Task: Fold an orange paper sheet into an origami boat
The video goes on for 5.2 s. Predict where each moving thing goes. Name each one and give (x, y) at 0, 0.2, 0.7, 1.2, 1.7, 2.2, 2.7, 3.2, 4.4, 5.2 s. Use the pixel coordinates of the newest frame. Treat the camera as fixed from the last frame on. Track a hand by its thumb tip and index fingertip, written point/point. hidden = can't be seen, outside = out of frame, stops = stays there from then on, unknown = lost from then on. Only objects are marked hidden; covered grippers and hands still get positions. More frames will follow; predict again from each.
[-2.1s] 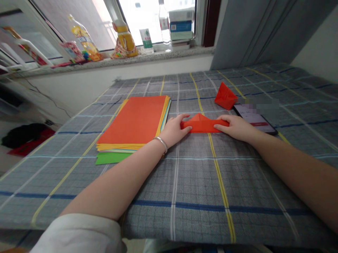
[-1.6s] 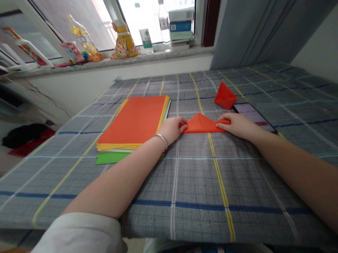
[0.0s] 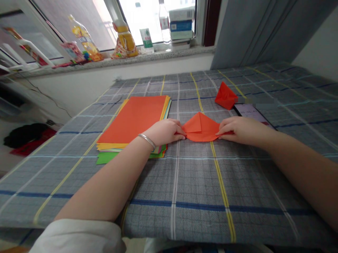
left hand: (184, 137)/(186, 139) (179, 137)/(180, 140) (190, 130)/(186, 134) (188, 127)/(184, 128) (187, 127)/(183, 128) (187, 127)/(196, 123) (197, 137)/(202, 126) (197, 140)/(203, 128) (203, 150)/(191, 133) (186, 140)/(179, 146)
right hand: (220, 137)/(218, 140) (223, 137)/(224, 140) (222, 126)/(220, 129) (217, 126)/(219, 126) (221, 127)/(224, 127) (224, 129)/(225, 125) (224, 127)/(220, 120) (212, 138)/(201, 132) (217, 138)/(218, 140) (226, 135)/(232, 144)

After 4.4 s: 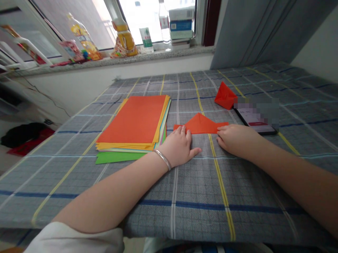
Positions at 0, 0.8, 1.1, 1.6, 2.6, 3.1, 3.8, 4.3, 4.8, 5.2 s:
partly folded orange paper sheet: (201, 124) (201, 124) (201, 123) (201, 124) (201, 124) (203, 119) (195, 101) (187, 109) (200, 125) (200, 126)
left hand: (203, 150)/(191, 133) (186, 140)/(179, 146) (204, 144)/(201, 132) (206, 150)/(199, 131) (195, 135)/(191, 123) (187, 128)/(191, 123) (192, 115)/(192, 110) (194, 118)/(192, 113) (187, 119)/(188, 112) (197, 134)/(197, 126)
right hand: (217, 137)/(218, 140) (226, 135)/(231, 143) (212, 137)/(208, 133) (210, 138)/(206, 134) (218, 131)/(228, 125) (225, 126)/(230, 111) (206, 127)/(203, 120) (209, 125)/(206, 125) unknown

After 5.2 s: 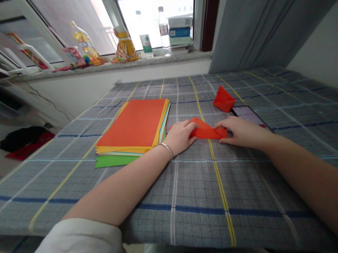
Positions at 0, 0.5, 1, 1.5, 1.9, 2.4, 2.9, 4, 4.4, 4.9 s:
left hand: (196, 136)/(196, 129) (203, 149)/(208, 142) (202, 145)/(202, 139) (193, 136)/(186, 135) (192, 135)/(187, 133) (194, 141)/(188, 133) (192, 136)/(189, 132) (182, 135)/(181, 135) (181, 134)/(179, 134) (180, 131)/(183, 127)
right hand: (221, 139)/(215, 129) (227, 150)/(227, 139) (224, 141)/(222, 137) (222, 135)/(226, 135) (216, 136)/(223, 136) (210, 138)/(212, 139) (208, 137)/(213, 138) (208, 135)/(213, 136) (210, 133)/(213, 131) (213, 133)/(214, 131)

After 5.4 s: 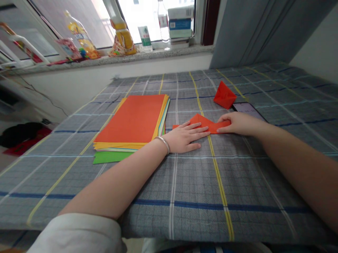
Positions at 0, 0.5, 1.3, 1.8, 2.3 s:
right hand: (217, 131)/(218, 128) (219, 130)/(223, 129) (216, 133)/(214, 135) (218, 134)/(214, 137) (228, 123)/(225, 127)

